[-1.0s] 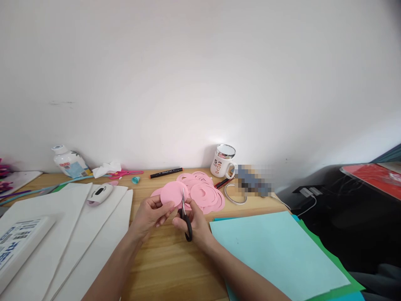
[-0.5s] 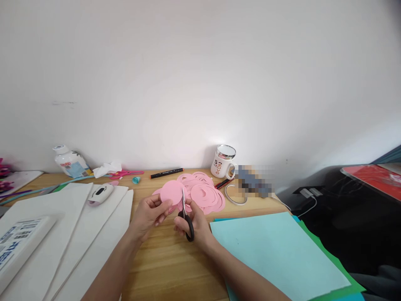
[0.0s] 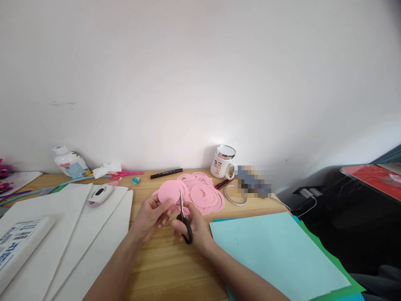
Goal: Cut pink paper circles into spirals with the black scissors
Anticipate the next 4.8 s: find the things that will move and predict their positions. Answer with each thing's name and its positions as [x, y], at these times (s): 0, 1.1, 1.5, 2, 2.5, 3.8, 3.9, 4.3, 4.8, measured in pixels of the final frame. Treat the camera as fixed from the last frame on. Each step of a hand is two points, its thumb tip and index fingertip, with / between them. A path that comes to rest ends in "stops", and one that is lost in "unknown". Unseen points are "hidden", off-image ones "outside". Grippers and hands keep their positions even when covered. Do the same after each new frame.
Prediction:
right hand: [168, 224]/[177, 208] [169, 225]/[177, 205] [169, 224]/[177, 206] [169, 226]/[178, 204] [169, 225]/[178, 205] [168, 231]/[176, 214] [168, 231]/[177, 216] [168, 227]/[175, 218] [169, 225]/[175, 219]

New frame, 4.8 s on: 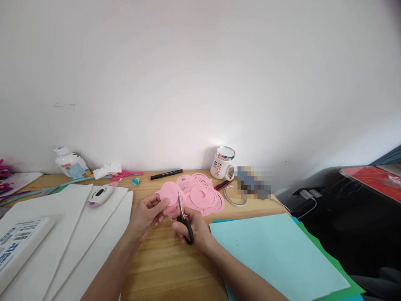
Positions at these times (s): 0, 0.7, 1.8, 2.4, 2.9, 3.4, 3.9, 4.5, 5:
left hand: [172, 200]/[166, 208] [175, 204]/[169, 212] [174, 201]/[167, 210] [176, 206]/[173, 213] [175, 205]/[170, 213] [172, 201]/[164, 210] [175, 200]/[168, 215] [172, 200]/[165, 212] [175, 205]/[169, 215]

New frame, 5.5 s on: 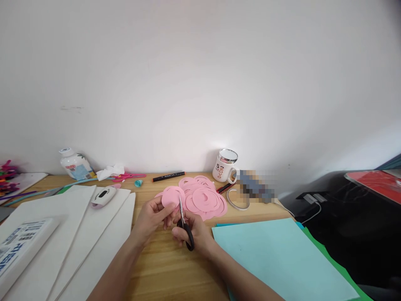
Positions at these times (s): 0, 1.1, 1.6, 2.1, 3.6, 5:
left hand: [178, 203]/[172, 213] [176, 203]/[167, 217] [178, 204]/[170, 217] [178, 203]/[170, 217] [181, 207]/[175, 221] [177, 201]/[171, 216]

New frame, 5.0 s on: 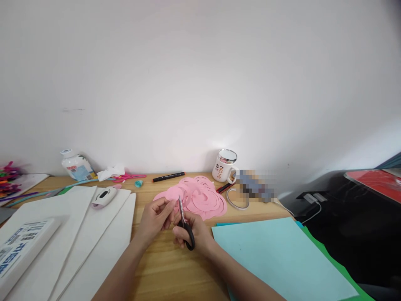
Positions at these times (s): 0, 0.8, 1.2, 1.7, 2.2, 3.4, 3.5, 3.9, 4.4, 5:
black scissors: [184, 222] [185, 221] [185, 220] [184, 220] [183, 222] [204, 208] [206, 206] [205, 204] [204, 203] [199, 207]
pink paper circle: [173, 197] [175, 201] [174, 200] [175, 199] [173, 199] [194, 220] [194, 223] [186, 221] [188, 225] [174, 202]
small round pink paper offcut: hidden hidden hidden hidden hidden [183, 237] [161, 280] stops
left hand: [177, 200]/[171, 215] [180, 206]/[169, 225] [180, 205]/[171, 223] [178, 203]/[169, 220] [175, 201]/[168, 219] [177, 217]/[172, 222] [174, 208]/[170, 209] [171, 206]/[175, 205] [175, 204]/[175, 206] [161, 190]/[158, 192]
right hand: [170, 231]/[178, 227] [173, 233]/[178, 221] [172, 231]/[177, 220] [172, 228]/[178, 223] [170, 232]/[178, 225] [193, 201]/[199, 201] [197, 199]/[203, 197] [198, 199]/[203, 192] [192, 201]/[194, 197] [186, 210]/[189, 199]

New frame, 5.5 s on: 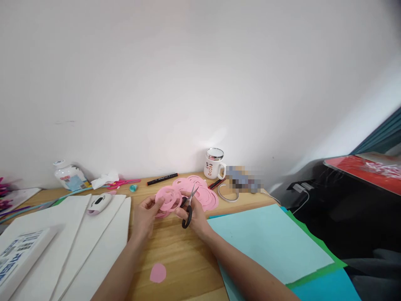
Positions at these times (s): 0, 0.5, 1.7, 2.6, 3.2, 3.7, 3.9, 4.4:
black scissors: [189, 206] [204, 193] [191, 201] [194, 198] [180, 213] stops
pink paper circle: [168, 200] [187, 200] [190, 194] stops
pink paper circle: [162, 211] [162, 211] [163, 206] [172, 199] [160, 189] stops
left hand: [167, 197]/[164, 197] [169, 208]/[166, 206] [159, 206]/[159, 212] [179, 209]/[174, 224] [168, 197]/[166, 216] [170, 199]/[165, 217] stops
right hand: [174, 210]/[179, 195] [194, 191]/[198, 187] [177, 207]/[183, 199] [181, 199]/[186, 195] [169, 230]/[169, 217] [168, 233]/[169, 219] [168, 228]/[172, 215] [169, 228]/[173, 218]

